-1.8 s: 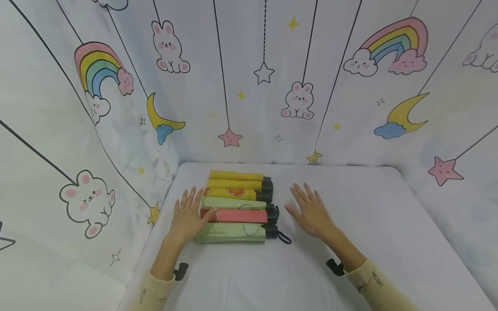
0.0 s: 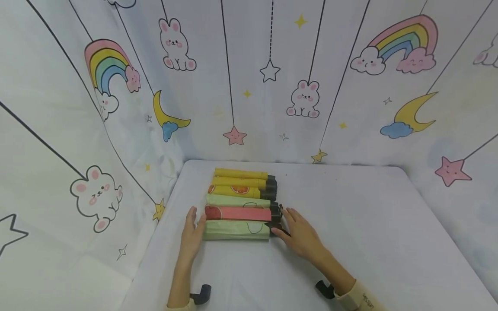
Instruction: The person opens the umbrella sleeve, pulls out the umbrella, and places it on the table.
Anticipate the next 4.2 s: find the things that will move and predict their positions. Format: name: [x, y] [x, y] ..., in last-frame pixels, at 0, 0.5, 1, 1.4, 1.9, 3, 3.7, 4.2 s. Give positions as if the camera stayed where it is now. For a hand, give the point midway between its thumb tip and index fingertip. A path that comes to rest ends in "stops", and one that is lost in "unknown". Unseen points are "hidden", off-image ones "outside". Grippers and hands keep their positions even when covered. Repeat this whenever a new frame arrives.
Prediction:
left hand: [199, 212] [199, 217] [197, 220] [196, 221] stops
right hand: [279, 220] [279, 223] [279, 230] [279, 231] [279, 231] [278, 226] [281, 224] [286, 224]

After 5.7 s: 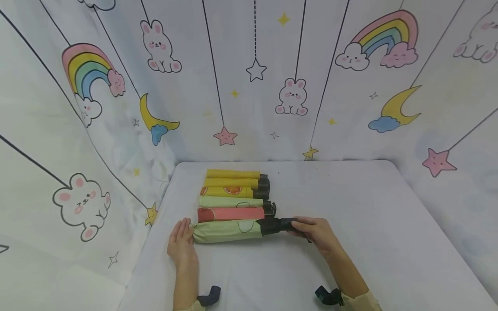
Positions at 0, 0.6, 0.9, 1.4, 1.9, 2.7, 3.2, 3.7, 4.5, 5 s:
green and black folded umbrella: [277, 225] [280, 226] [282, 227] [283, 228] [286, 228] [292, 230] [295, 232] [300, 233] [306, 234] [309, 234]
right hand: [294, 223] [300, 224] [303, 225] [308, 226] [313, 226] [326, 229] [332, 230] [342, 234] [352, 235] [353, 235]

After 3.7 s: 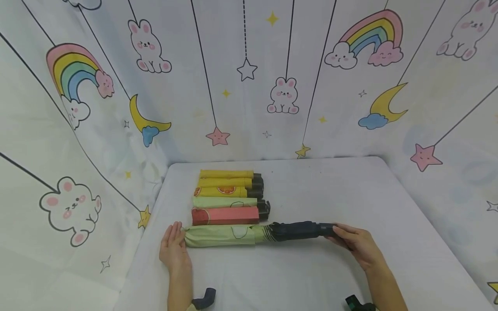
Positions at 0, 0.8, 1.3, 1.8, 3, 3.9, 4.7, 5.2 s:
left hand: [177, 228] [176, 228] [176, 228] [176, 228] [177, 227] [175, 217] [181, 212] [184, 213]
right hand: [334, 229] [345, 230] [345, 231] [344, 232] [346, 220] [314, 207] [292, 207] [282, 209]

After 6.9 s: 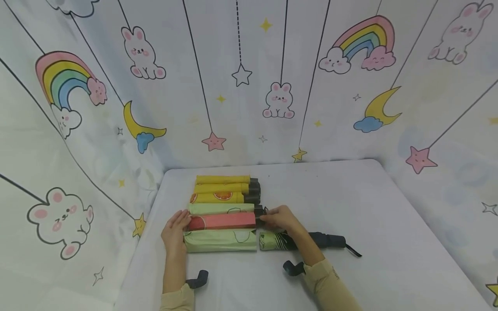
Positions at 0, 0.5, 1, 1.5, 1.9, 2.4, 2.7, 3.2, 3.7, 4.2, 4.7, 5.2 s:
right hand: [264, 218] [258, 217] [257, 217] [257, 216] [258, 215] [260, 215] [260, 215] [262, 214] [265, 213] [269, 214] [273, 214] [278, 213]

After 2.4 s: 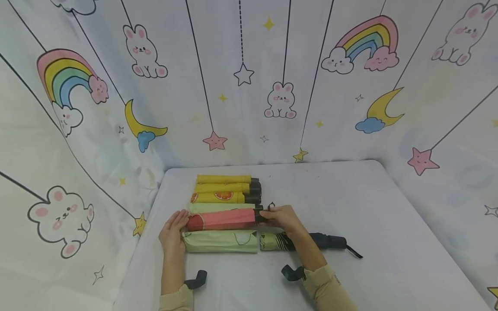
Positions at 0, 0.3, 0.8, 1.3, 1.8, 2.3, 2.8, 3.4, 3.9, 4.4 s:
pink and black folded umbrella: [261, 216] [261, 216] [262, 216] [261, 215] [261, 215] [264, 215] [266, 215] [269, 216] stops
right hand: [261, 215] [261, 215] [263, 215] [266, 213] [270, 214] [274, 214] [279, 214] [283, 214] [285, 214] [289, 213]

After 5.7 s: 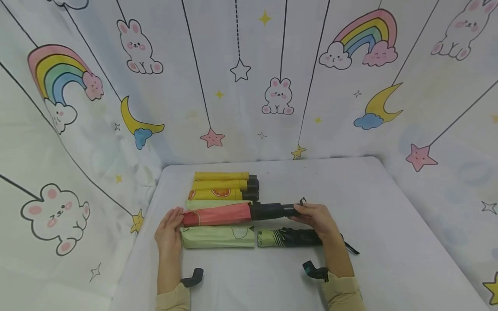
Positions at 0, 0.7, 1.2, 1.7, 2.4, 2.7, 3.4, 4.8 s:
pink and black folded umbrella: [274, 211] [276, 210] [278, 210] [282, 209] [287, 212] [287, 214] [291, 216] [295, 220]
right hand: [294, 208] [299, 208] [304, 207] [310, 207] [318, 209] [320, 210] [331, 213] [332, 214]

